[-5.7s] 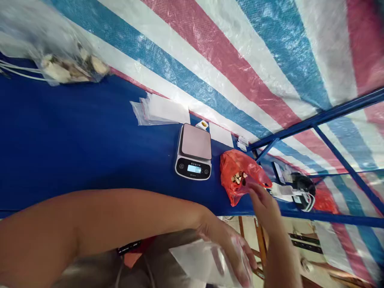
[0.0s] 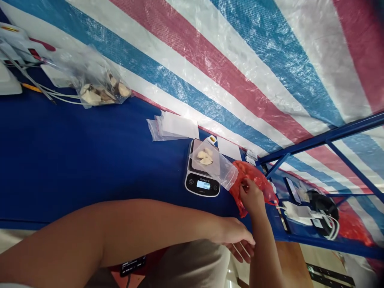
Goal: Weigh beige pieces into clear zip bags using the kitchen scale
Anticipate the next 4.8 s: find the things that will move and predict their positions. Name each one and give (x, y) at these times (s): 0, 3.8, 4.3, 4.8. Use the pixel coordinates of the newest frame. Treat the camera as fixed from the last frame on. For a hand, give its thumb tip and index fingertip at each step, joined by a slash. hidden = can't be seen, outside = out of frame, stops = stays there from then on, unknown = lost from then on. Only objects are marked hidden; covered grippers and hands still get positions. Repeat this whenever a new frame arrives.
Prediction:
right hand: (240, 185)/(239, 185) (232, 181)/(238, 181) (232, 178)/(239, 179) (233, 173)/(241, 173)

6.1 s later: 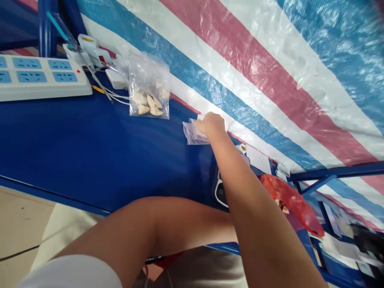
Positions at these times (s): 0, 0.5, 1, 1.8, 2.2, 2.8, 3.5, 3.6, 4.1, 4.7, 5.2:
clear zip bag: hidden hidden (267, 283) (252, 281) (251, 279) (251, 279) (249, 276) (248, 276) (253, 263) (256, 270) (252, 272)
red plastic bag: (289, 203) (289, 203) (289, 203) (289, 203) (282, 197) (281, 193) stops
handful of beige pieces: hidden hidden hidden hidden hidden hidden hidden hidden (294, 208) (312, 252) (312, 252)

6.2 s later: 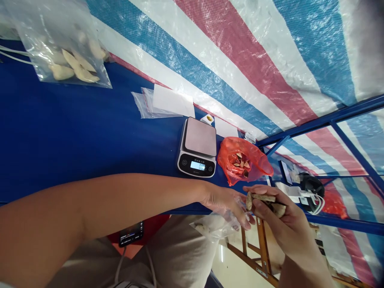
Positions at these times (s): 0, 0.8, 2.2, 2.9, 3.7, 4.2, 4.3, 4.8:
clear zip bag: (217, 225) (217, 224) (221, 211) (203, 139) stops
handful of beige pieces: (265, 203) (267, 205) (272, 213) (243, 164) (238, 173) (238, 170) (236, 166) hidden
left hand: (242, 237)/(253, 222) (239, 238)/(251, 223) (254, 207)/(258, 206) (177, 101)/(174, 103) (181, 113)/(177, 119) (187, 116)/(181, 120) (187, 119)/(182, 121) (193, 129)/(188, 129)
right hand: (254, 200)/(253, 193) (253, 200)/(251, 193) (258, 208)/(254, 199) (241, 154)/(242, 154) (245, 168)/(235, 176) (237, 164)/(230, 168) (235, 159)/(230, 163) (225, 146)/(228, 156)

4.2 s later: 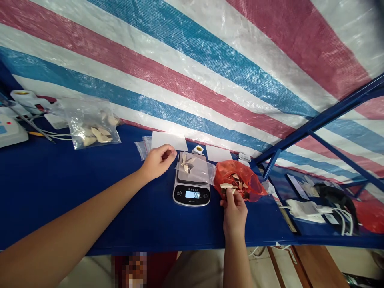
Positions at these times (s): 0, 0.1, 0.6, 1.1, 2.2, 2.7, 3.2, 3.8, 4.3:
clear zip bag: (195, 168) (195, 168) (196, 168) (196, 168) (193, 167) (193, 167) (194, 167) (195, 185) (201, 164)
left hand: (176, 153)/(173, 157) (177, 155)/(174, 157) (183, 163)/(180, 162) (183, 162)/(181, 162) (167, 143)/(156, 151) (170, 148)/(160, 154) stops
right hand: (228, 186)/(226, 191) (226, 182)/(225, 187) (214, 171)/(221, 179) (210, 172)/(214, 172) (224, 179)/(228, 192) (226, 180)/(226, 192) (210, 171)/(211, 168) (216, 163)/(210, 162) (223, 178)/(227, 185)

